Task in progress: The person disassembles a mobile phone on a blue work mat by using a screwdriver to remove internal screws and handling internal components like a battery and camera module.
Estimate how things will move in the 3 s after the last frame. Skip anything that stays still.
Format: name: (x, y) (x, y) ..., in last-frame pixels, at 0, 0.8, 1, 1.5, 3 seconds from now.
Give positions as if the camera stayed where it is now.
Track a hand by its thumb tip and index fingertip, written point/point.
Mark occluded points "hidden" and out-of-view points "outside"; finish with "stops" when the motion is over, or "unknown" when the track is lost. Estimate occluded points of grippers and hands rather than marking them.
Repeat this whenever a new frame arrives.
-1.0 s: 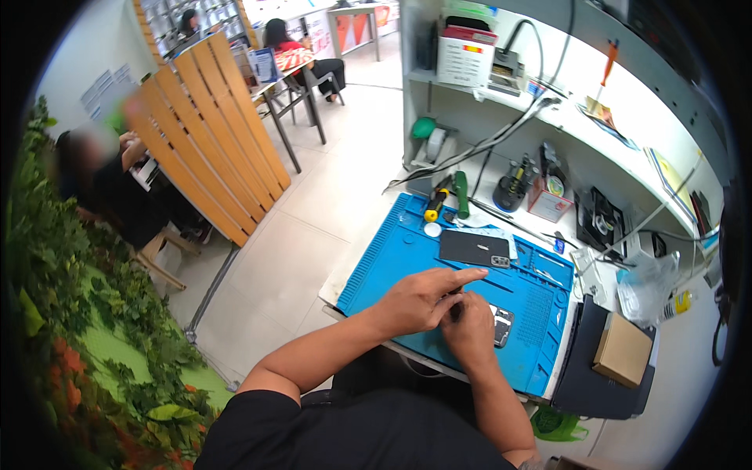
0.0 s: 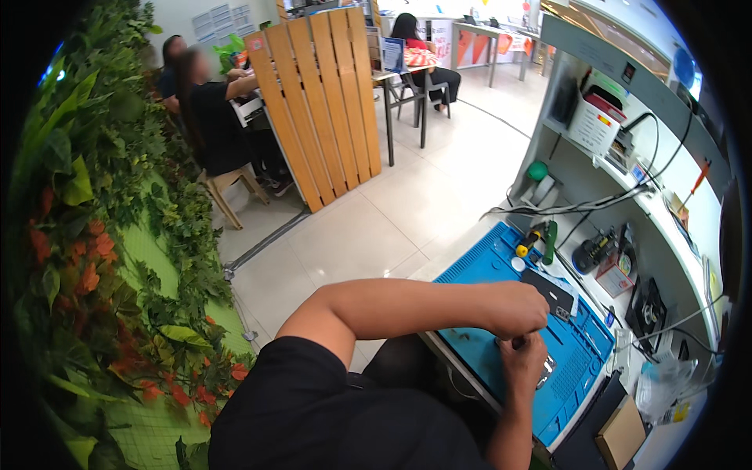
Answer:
small dark precision screwdriver: (518, 341) (508, 330) (505, 334) hidden (506, 331)
left hand: (515, 334)/(524, 329) (499, 312)/(504, 318) (498, 313)/(504, 319) (495, 318)/(495, 315) (496, 315)/(501, 317)
right hand: (504, 337)/(516, 337) (521, 387)/(552, 359) stops

